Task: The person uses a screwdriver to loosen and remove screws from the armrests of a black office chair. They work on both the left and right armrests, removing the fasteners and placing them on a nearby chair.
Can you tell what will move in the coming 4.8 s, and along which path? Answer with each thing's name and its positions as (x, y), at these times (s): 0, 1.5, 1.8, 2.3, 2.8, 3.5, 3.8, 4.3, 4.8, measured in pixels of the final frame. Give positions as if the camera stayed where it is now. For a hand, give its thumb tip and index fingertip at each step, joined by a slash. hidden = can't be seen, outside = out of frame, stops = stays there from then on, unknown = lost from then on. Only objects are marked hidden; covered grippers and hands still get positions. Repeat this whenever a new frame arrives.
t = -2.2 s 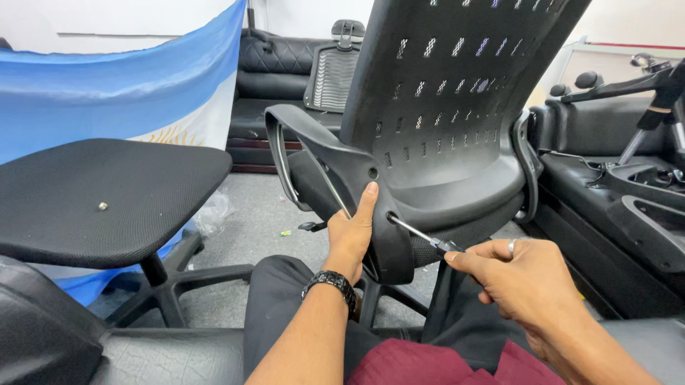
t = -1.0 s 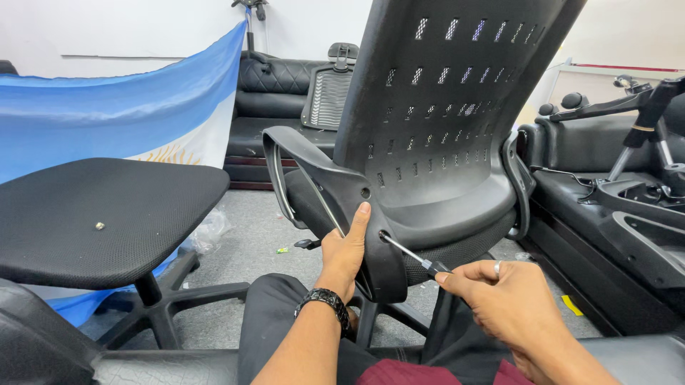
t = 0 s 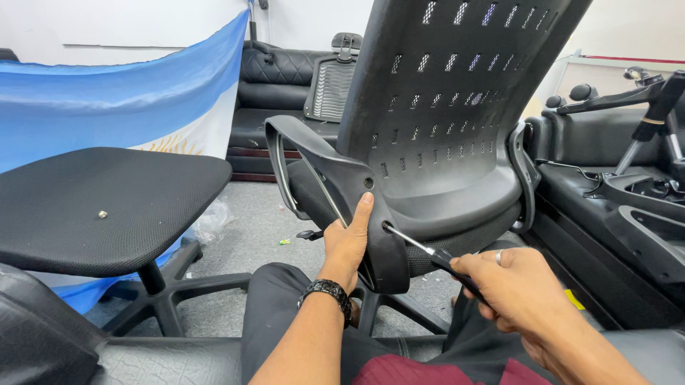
right hand: (458, 260)/(470, 294) (452, 264)/(469, 305) (450, 271)/(460, 275) (460, 273)/(465, 279) (459, 257)/(464, 284) (448, 270)/(465, 269) (457, 264)/(471, 299) (456, 269)/(469, 300) (458, 269)/(473, 305)

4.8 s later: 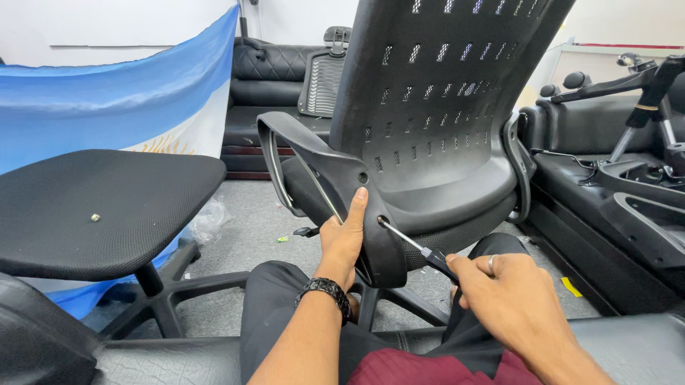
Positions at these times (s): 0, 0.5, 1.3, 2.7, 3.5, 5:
black-handled screwdriver: (432, 257) (433, 256) (434, 250) (440, 249) (450, 250) (450, 254)
left hand: (364, 191)/(362, 210) (365, 192)/(364, 210) (365, 192)/(357, 203) (373, 190)/(365, 198) (379, 191)/(373, 198) (380, 192)/(373, 205)
right hand: (453, 261)/(469, 296) (441, 261)/(464, 281) (448, 256)/(462, 266) (452, 262)/(474, 256) (470, 250)/(483, 279) (470, 254)/(478, 283)

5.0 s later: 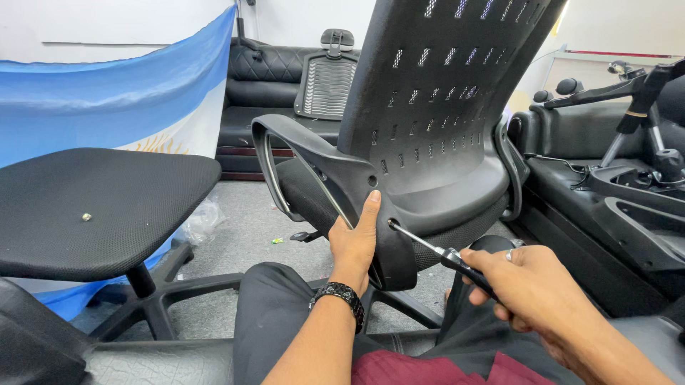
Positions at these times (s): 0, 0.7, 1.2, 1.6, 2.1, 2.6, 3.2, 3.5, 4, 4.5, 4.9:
black-handled screwdriver: (447, 257) (453, 255) (426, 219) (417, 217) (419, 216) (419, 216) (457, 218) (453, 218) (446, 224) (439, 226) (439, 227)
left hand: (378, 195)/(370, 207) (377, 194)/(370, 205) (339, 163)/(355, 199) (346, 154)/(336, 180) (351, 155)/(353, 183) (352, 156)/(352, 185) (319, 157)/(312, 197) (375, 231)/(299, 202) (348, 228)/(282, 199) (314, 210)/(303, 204) (315, 209)/(287, 208)
right hand: (467, 257)/(476, 286) (469, 262)/(480, 284) (436, 218)/(449, 251) (425, 221)/(440, 236) (430, 217)/(438, 246) (427, 219)/(441, 242) (468, 222)/(474, 251) (465, 222)/(472, 252) (458, 228)/(463, 258) (451, 229)/(457, 259) (451, 230)/(457, 259)

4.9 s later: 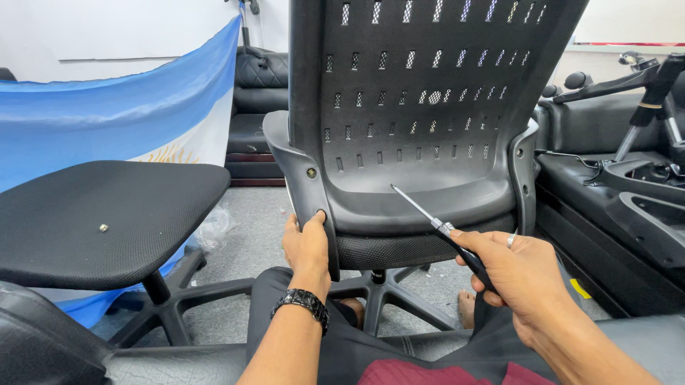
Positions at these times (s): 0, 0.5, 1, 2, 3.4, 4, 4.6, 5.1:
black-handled screwdriver: (444, 229) (444, 230) (436, 235) (427, 266) (424, 264) (426, 266) stops
left hand: (321, 213)/(295, 213) (321, 214)/(293, 215) (322, 215)/(298, 217) (345, 217)/(357, 246) (351, 217)/(361, 241) (351, 219)/(363, 242) (352, 219)/(367, 245) (352, 218)/(367, 248)
right hand: (456, 232)/(463, 260) (457, 234)/(463, 262) (450, 238)/(455, 267) (448, 269)/(442, 284) (434, 281)/(452, 279) (441, 265)/(451, 296) (443, 269)/(450, 299) (443, 272)/(450, 297)

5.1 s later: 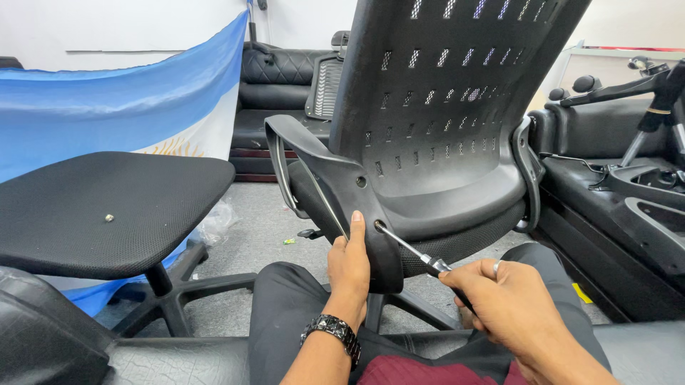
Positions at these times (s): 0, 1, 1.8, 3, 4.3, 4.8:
left hand: (356, 215)/(370, 246) (356, 216)/(371, 246) (357, 215)/(376, 242) (378, 226)/(347, 244) (381, 227)/(360, 250) (383, 226)/(360, 250)
right hand: (447, 271)/(454, 297) (451, 268)/(457, 304) (446, 266)/(457, 307) (445, 270)/(457, 310) (440, 275)/(454, 295) (444, 287)/(462, 282)

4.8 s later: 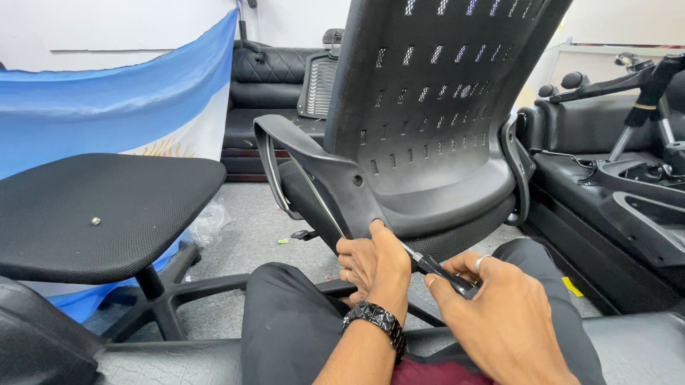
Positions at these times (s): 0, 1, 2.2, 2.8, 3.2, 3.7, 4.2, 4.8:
black-handled screwdriver: (428, 264) (430, 277) (435, 274) (434, 269) (441, 269) (443, 271) (452, 271) (449, 272)
left hand: (376, 224)/(354, 248) (376, 225)/(355, 250) (379, 223)/(361, 247) (380, 224)/(365, 249) (382, 225)/(366, 251) (383, 223)/(366, 249) (383, 218)/(366, 248) (404, 210)/(401, 208)
right hand: (436, 284)/(455, 278) (447, 274)/(441, 306) (453, 272)/(447, 293) (440, 270)/(446, 292) (454, 282)/(464, 276) (451, 281)/(461, 305) (458, 284)/(470, 288) (452, 281)/(465, 298)

